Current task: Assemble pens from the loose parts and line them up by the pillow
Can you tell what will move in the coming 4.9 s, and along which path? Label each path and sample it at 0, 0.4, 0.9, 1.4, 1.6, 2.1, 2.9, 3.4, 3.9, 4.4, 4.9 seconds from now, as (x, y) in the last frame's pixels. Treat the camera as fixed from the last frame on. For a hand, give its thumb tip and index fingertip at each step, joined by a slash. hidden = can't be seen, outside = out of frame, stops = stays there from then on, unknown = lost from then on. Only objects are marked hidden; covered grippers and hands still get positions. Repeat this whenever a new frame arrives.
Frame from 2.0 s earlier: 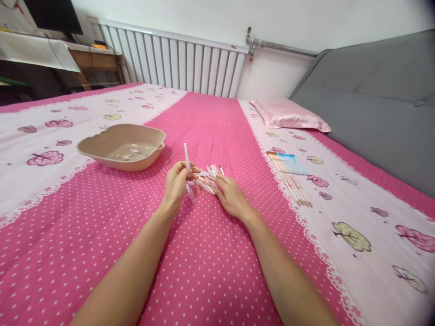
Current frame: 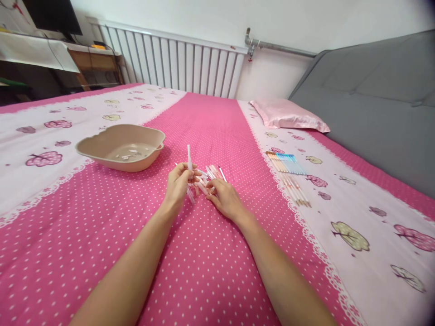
white pen refill: (190, 160) (190, 159) (190, 160) (190, 160) (190, 160) (191, 160) (198, 162) (226, 178) stops
translucent pink pen grip section: (190, 168) (190, 167) (191, 167) (190, 167) (190, 167) (191, 168) (198, 169) (223, 187) stops
pink patterned pen barrel: hidden hidden (211, 183) (227, 174) (219, 176) (213, 177) (229, 167) (255, 157) (250, 152) (245, 153) (241, 155)
left hand: (194, 174)/(196, 169) (193, 174)/(196, 169) (194, 174)/(195, 169) (194, 175)/(196, 169) (194, 174)/(196, 169) (195, 174)/(197, 169) (202, 178)/(204, 173) (226, 197)/(227, 192) (230, 201)/(230, 196) stops
right hand: (208, 195)/(205, 190) (206, 195)/(199, 190) (214, 187)/(213, 184) (231, 178)/(226, 179) (223, 179)/(222, 181) (213, 180)/(215, 181) (228, 173)/(229, 172) (244, 158)/(242, 160) (242, 159)/(238, 157) (237, 162)/(234, 160) (234, 164)/(230, 161)

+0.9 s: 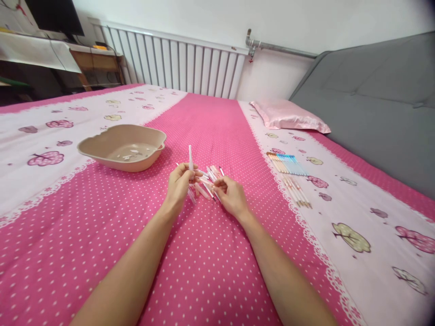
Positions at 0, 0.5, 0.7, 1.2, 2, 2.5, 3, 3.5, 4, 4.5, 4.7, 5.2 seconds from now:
white pen refill: (191, 160) (191, 160) (191, 160) (193, 161) (199, 163) (227, 179) (231, 181) (231, 181) (230, 181) stops
translucent pink pen grip section: (192, 168) (191, 167) (191, 167) (193, 168) (199, 169) (224, 188) (226, 191) (226, 190) stops
pink patterned pen barrel: (212, 183) (228, 174) (220, 176) (214, 177) (230, 167) (257, 158) (251, 152) (246, 154) (242, 156) (237, 157) stops
left hand: (195, 174)/(197, 169) (195, 175)/(197, 170) (195, 175)/(197, 170) (196, 175)/(198, 170) (203, 178)/(205, 173) (227, 197)/(228, 193) (231, 201)/(231, 196) (231, 200)/(231, 195) (232, 200)/(231, 193) (232, 196)/(232, 190) stops
right hand: (215, 187)/(214, 185) (232, 179)/(227, 180) (224, 179)/(222, 182) (214, 180)/(216, 182) (228, 174)/(230, 173) (245, 159)/(244, 161) (243, 159)/(240, 158) (238, 162)/(235, 161) (235, 164)/(231, 161) (231, 166)/(227, 163) stops

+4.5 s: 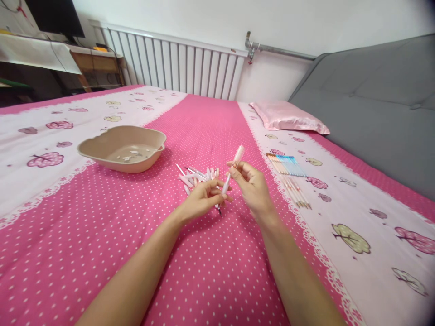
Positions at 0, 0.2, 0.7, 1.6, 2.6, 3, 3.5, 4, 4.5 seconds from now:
pink patterned pen barrel: (237, 158) (235, 159) (234, 160) (233, 161) (233, 162) (232, 162) (231, 162) stops
left hand: (232, 197)/(232, 191) (230, 196)/(231, 191) (229, 196)/(230, 191) (230, 195)/(231, 190) (225, 188)/(231, 193) (226, 189)/(226, 201) (229, 192)/(228, 196) (230, 193)/(230, 194) (225, 189)/(229, 195)
right hand: (231, 168)/(227, 164) (230, 169)/(225, 165) (229, 169)/(224, 165) (227, 170)/(222, 166) (225, 175)/(223, 166) (225, 175)/(223, 167) (223, 178)/(226, 172) (220, 179)/(228, 176) (228, 171)/(227, 160)

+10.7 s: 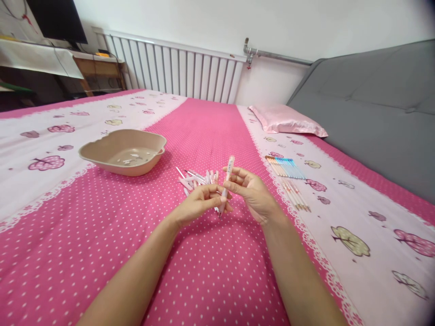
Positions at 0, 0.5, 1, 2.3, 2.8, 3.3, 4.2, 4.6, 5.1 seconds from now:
translucent pink pen grip section: (224, 199) (222, 198) (224, 199) (223, 199) (221, 196) (222, 186) stops
left hand: (229, 199)/(229, 202) (222, 195)/(232, 199) (228, 198)/(230, 203) (224, 196)/(234, 201) (227, 194)/(230, 201) (228, 192)/(228, 193) (223, 190)/(224, 188) stops

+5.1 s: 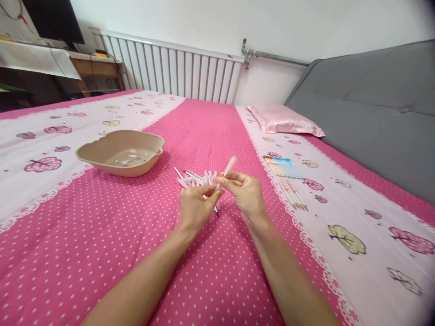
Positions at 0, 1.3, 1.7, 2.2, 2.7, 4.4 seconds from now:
translucent pink pen grip section: (219, 186) (208, 179) (213, 185) (289, 189) (319, 190) hidden
pink patterned pen barrel: (230, 167) (196, 157) (198, 165) (280, 166) (315, 169) hidden
left hand: (221, 190)/(220, 189) (209, 175)/(215, 175) (191, 170)/(188, 162) (180, 218)/(165, 201) (183, 223)/(169, 205) (183, 221)/(170, 206)
right hand: (217, 179)/(223, 176) (208, 187)/(210, 183) (216, 191)/(215, 188) (293, 195)/(287, 189) (324, 198)/(325, 199) unknown

